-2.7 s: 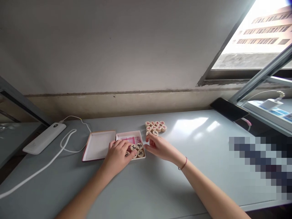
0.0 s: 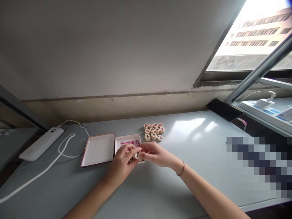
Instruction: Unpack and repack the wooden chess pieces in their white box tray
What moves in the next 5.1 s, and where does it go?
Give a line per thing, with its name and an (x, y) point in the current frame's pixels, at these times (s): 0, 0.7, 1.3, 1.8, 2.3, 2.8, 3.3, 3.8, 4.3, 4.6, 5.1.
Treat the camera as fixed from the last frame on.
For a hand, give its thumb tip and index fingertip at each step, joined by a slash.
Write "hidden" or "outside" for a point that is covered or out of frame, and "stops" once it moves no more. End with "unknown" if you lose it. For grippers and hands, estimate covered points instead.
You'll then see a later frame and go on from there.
round wooden chess piece: (137, 154) (160, 137) (160, 136) stops
round wooden chess piece: hidden (138, 149) (139, 149) (142, 146) (169, 136) (165, 139) (165, 139) hidden hidden hidden hidden
round wooden chess piece: hidden hidden hidden hidden hidden (138, 149) (143, 146) (166, 136) (166, 137) (165, 136) (165, 134)
left hand: (138, 157)/(142, 150) (141, 160)/(138, 145) (140, 159)/(141, 147) (140, 158)/(143, 148) (135, 151)/(136, 148) (142, 151)/(138, 150) (141, 146)/(143, 144) (139, 148)/(141, 144) (138, 149)/(141, 146) (138, 149)/(141, 147) (123, 146)/(125, 144)
right hand: (138, 154)/(141, 159) (161, 137)/(168, 143) (155, 145)/(160, 146) (142, 150)/(140, 149) (170, 135)/(173, 140) (164, 136)/(170, 141) (145, 150)/(144, 147) (163, 135)/(173, 142) (164, 143)/(174, 143) (164, 141)/(173, 142) (150, 152)/(147, 142)

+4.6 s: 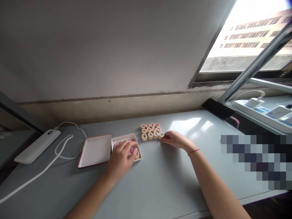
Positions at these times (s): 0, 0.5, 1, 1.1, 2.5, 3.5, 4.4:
round wooden chess piece: hidden (118, 159) (117, 158) (117, 159) (141, 148) (146, 144) hidden
round wooden chess piece: hidden hidden hidden hidden (125, 154) hidden (147, 141)
left hand: (135, 148)/(138, 146) (120, 145)/(122, 144) (123, 156)/(124, 153) (123, 158)/(124, 155) (129, 157)/(126, 155) (135, 165)/(135, 154) (126, 165)/(126, 153)
right hand: (160, 140)/(169, 141) (147, 150)/(144, 141) (138, 162)/(135, 146) (138, 162)/(136, 146) (143, 149)/(145, 153) (147, 142)/(156, 148) (148, 148)/(156, 150)

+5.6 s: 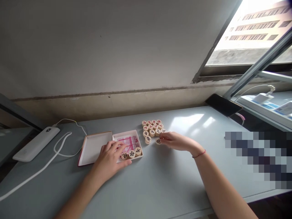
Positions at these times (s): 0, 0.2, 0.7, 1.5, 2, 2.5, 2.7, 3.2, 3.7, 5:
round wooden chess piece: (125, 156) (125, 156) (125, 156) (144, 152) (156, 139) stops
round wooden chess piece: hidden hidden (132, 153) (132, 154) (132, 154) (131, 155) (132, 154) (132, 155) (138, 150) (160, 141)
left hand: (129, 160)/(127, 147) (128, 161)/(127, 150) (126, 160)/(125, 155) (135, 162)/(137, 160) (132, 157)/(135, 157) (131, 157)/(134, 157) (131, 156)/(135, 156) (134, 158)/(137, 149) (134, 157)/(136, 147) (131, 152)/(133, 153)
right hand: (161, 141)/(168, 143) (159, 141)/(165, 143) (154, 144)/(166, 143) (145, 157)/(155, 156) (155, 142)/(163, 147) (154, 142)/(163, 145) (155, 145)/(163, 144) (151, 152)/(152, 150) (141, 154)/(139, 151) (157, 146)/(164, 149)

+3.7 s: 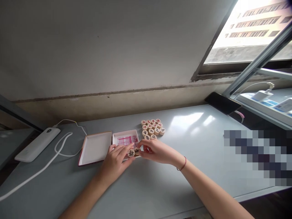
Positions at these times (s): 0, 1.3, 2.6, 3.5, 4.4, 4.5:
round wooden chess piece: (137, 150) (158, 141) hidden hidden hidden hidden
round wooden chess piece: (131, 153) (131, 152) (159, 139) (158, 136) stops
round wooden chess piece: (137, 151) (137, 151) (136, 155) (136, 154) (160, 138) (165, 137)
left hand: (133, 156)/(135, 147) (130, 152)/(132, 153) (135, 158)/(138, 153) (135, 157)/(138, 153) (134, 160)/(136, 151) (133, 160)/(136, 151)
right hand: (140, 154)/(138, 151) (156, 146)/(162, 148) (159, 141)/(167, 147) (145, 155)/(152, 155) (160, 140)/(166, 142) (166, 138)/(172, 141)

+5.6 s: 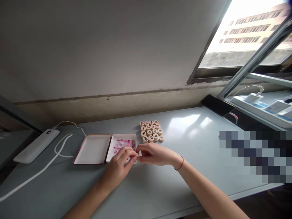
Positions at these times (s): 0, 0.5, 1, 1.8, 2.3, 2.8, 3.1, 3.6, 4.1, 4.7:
white box tray: (122, 148) (122, 148) (125, 146) (127, 146) (126, 145) (127, 139) stops
folded red-lined chessboard sheet: (124, 145) (124, 145) (124, 145) (125, 148) (130, 142) (160, 157) (157, 156) stops
round wooden chess piece: (137, 155) (162, 137) stops
left hand: (134, 156)/(137, 155) (127, 162)/(133, 164) (135, 160)/(138, 154) (113, 147)/(117, 141) (111, 147)/(116, 141) (113, 140)/(117, 135) (126, 160)/(122, 166) (127, 164)/(123, 171) stops
right hand: (137, 161)/(138, 158) (163, 138)/(168, 143) (161, 142)/(171, 143) (129, 141)/(128, 139) (136, 137)/(137, 135) (164, 149)/(163, 144) (150, 156)/(152, 159) (131, 181)/(136, 182) stops

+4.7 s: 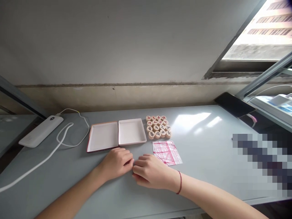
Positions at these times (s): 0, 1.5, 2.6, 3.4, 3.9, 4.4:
white box tray: (132, 132) (132, 132) (132, 131) (133, 157) (135, 155) (136, 153)
folded red-lined chessboard sheet: (167, 153) (167, 153) (164, 155) (139, 163) (135, 159) (135, 157)
left hand: (131, 158)/(126, 165) (131, 159)/(127, 164) (126, 146)/(130, 139) (122, 145)/(124, 140) (126, 176)/(127, 138) (124, 168)/(124, 136)
right hand: (135, 174)/(140, 176) (139, 176)/(145, 178) (163, 149)/(167, 154) (138, 154)/(134, 151) (131, 149)/(131, 149) (130, 160)/(133, 148)

